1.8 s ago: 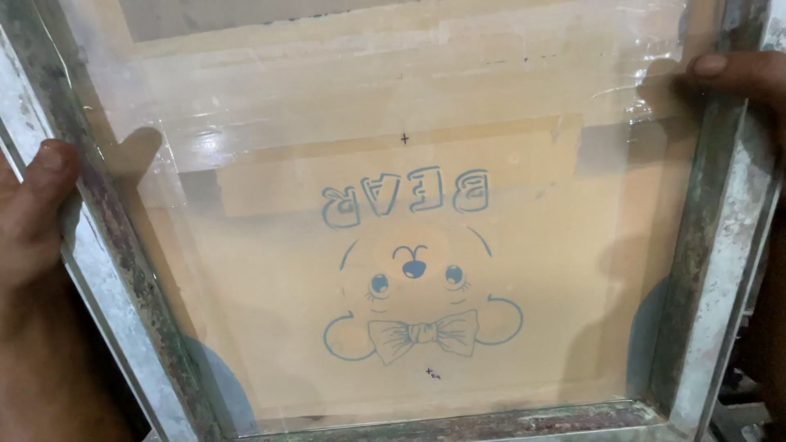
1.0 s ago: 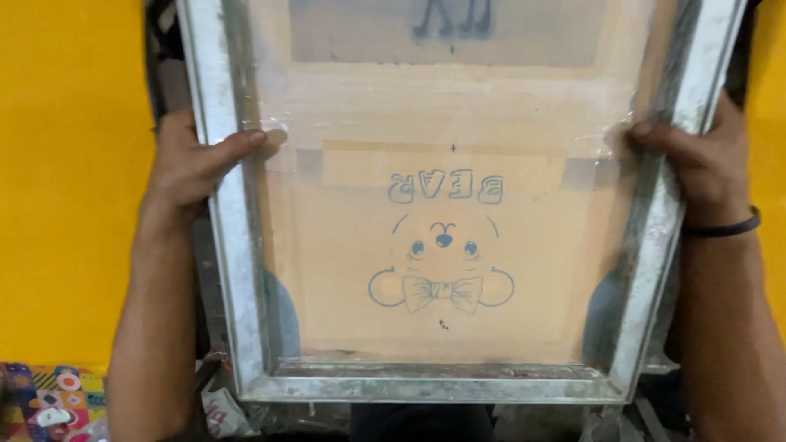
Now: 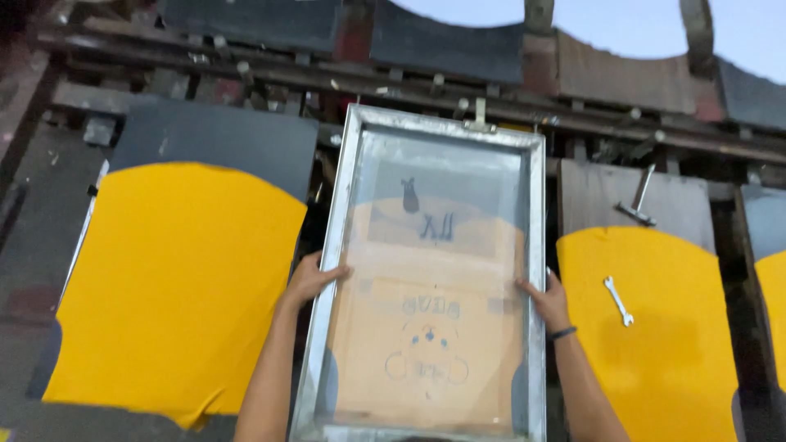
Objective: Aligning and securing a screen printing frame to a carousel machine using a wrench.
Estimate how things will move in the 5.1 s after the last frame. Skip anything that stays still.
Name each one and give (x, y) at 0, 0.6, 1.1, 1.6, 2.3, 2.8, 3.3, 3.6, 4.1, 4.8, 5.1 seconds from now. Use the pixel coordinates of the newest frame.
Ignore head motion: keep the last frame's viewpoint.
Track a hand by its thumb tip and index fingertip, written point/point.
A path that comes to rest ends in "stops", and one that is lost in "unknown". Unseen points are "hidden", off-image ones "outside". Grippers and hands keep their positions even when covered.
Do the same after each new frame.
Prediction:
aluminium screen printing frame: (432, 276) (413, 282) (413, 287) (395, 278) stops
silver open-end wrench: (618, 301) (618, 301) (618, 301) (618, 301) (620, 303) (543, 248) (560, 183) (569, 147) (550, 124) (551, 130) (551, 131)
small thin metal wrench: hidden hidden (549, 128) (529, 199) (528, 216) (527, 227) (524, 155) (523, 124) (524, 118) (529, 124) (527, 125)
left hand: (351, 270)/(340, 265) (370, 163)/(337, 157) (362, 155)/(336, 154) (514, 221)/(515, 219) (436, 271)/(434, 268) (534, 241)/(531, 234) (517, 128)/(511, 128) (518, 127)/(513, 126) (521, 121)/(513, 122) (521, 126)/(515, 129) (520, 128)/(514, 128)
right hand: (518, 281)/(535, 275) (534, 197)/(534, 195) (552, 135)/(553, 130) (529, 199)/(522, 198) (612, 303)/(616, 310) (522, 245)/(525, 246) (557, 187)/(558, 179) (561, 150)/(560, 147) (530, 130)/(532, 132) (538, 132)/(537, 130) (537, 134)/(536, 132)

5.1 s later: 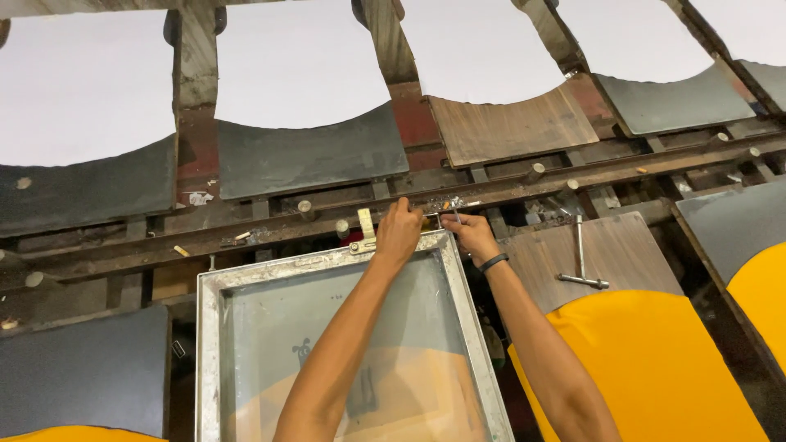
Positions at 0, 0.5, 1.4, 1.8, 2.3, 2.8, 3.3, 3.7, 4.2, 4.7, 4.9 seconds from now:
left hand: (422, 220)/(415, 222) (429, 210)/(425, 215) (435, 212)/(434, 219) stops
right hand: (443, 224)/(442, 219) (439, 221)/(441, 216) (450, 218)/(455, 221) (452, 213)/(455, 224) (451, 205)/(449, 217) (462, 230)/(457, 227) (458, 229)/(452, 229) (457, 225)/(457, 233) (448, 213)/(452, 212) (450, 190)/(449, 209) (490, 185)/(469, 210)

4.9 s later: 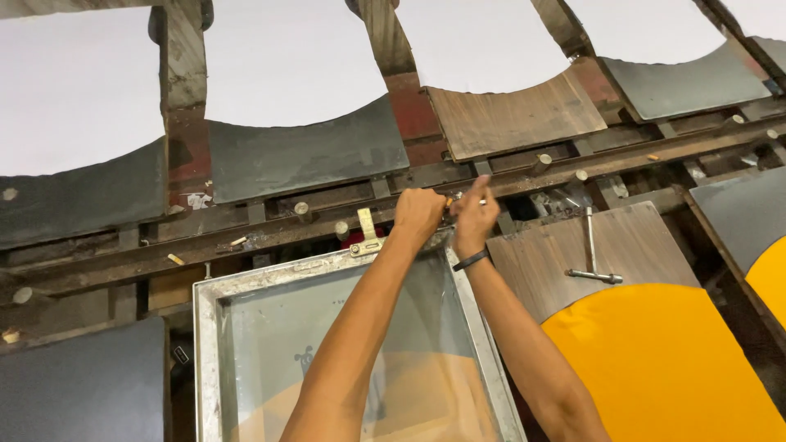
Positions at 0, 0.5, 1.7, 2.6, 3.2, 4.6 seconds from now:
aluminium screen printing frame: (359, 408) (359, 408) (359, 408) (359, 408) (359, 408) (359, 424)
left hand: (434, 207)/(433, 216) (433, 205)/(432, 214) (437, 205)/(436, 213) (436, 206)/(435, 213) (437, 207)/(437, 213) (195, 273)/(186, 273)
right hand: (495, 177)/(474, 204) (514, 201)/(494, 210) (466, 175)/(454, 201) (515, 189)/(496, 203) (497, 182)/(492, 205) (484, 332)/(473, 324)

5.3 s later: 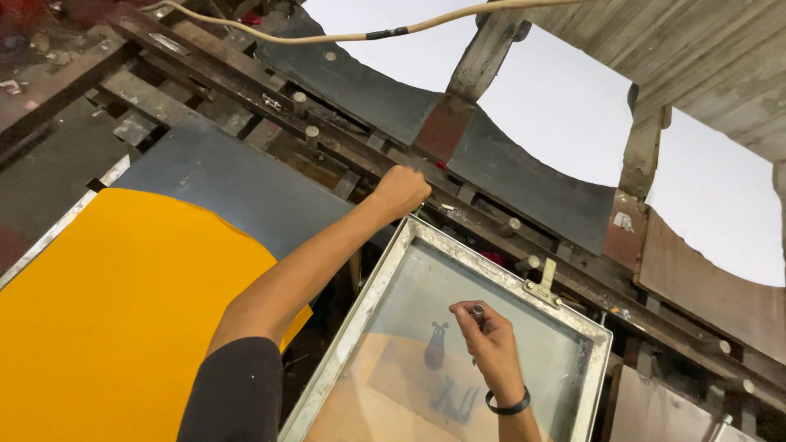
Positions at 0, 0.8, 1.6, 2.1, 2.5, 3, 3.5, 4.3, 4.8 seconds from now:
silver open-end wrench: (478, 316) (446, 311) (457, 296) (435, 210) (448, 245) (439, 255) (458, 211) (450, 226) (421, 202)
left hand: (409, 190)/(407, 202) (409, 190)/(401, 202) (416, 207)/(412, 194) (419, 208)/(410, 194) (413, 208)/(411, 194) stops
right hand: (459, 308)/(449, 315) (428, 305)/(420, 313) (436, 288)/(435, 293) (424, 201)/(419, 209) (439, 190)/(430, 205) (437, 206)/(425, 222) (457, 194)/(451, 192) (463, 230)/(458, 220) (415, 206)/(419, 209)

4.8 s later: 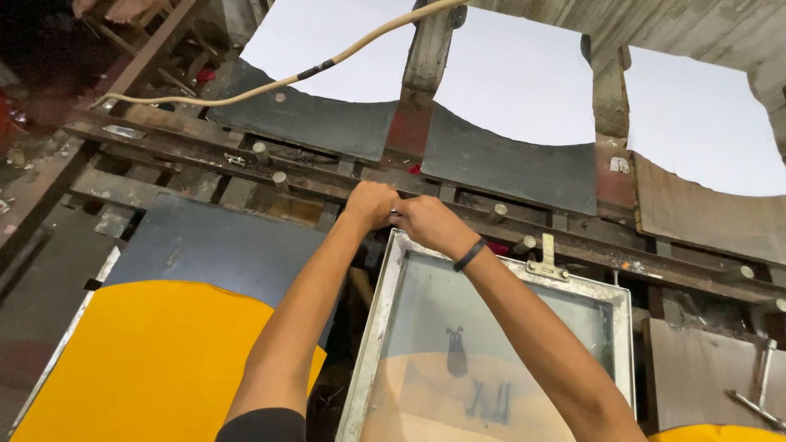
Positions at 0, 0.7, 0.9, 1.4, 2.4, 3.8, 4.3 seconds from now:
silver open-end wrench: (399, 215) (431, 228) (428, 225) (432, 224) (440, 221) hidden (447, 237)
right hand: (395, 220)/(400, 221) (442, 231)/(440, 228) (434, 225)/(432, 223) (394, 219)/(398, 214) (456, 230)/(453, 225) (404, 201)/(395, 187) (453, 235)/(455, 243)

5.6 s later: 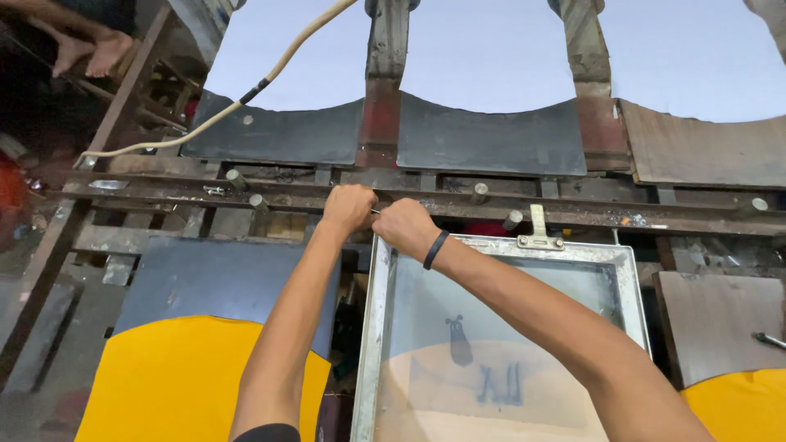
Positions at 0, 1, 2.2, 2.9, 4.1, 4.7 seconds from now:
silver open-end wrench: hidden hidden (460, 244) (400, 227) (389, 226) (374, 222)
right hand: (393, 222)/(392, 230) (336, 205)/(339, 206) (466, 264)/(451, 254) (412, 229)/(405, 227) (402, 196)/(401, 222) (393, 190)/(395, 222)

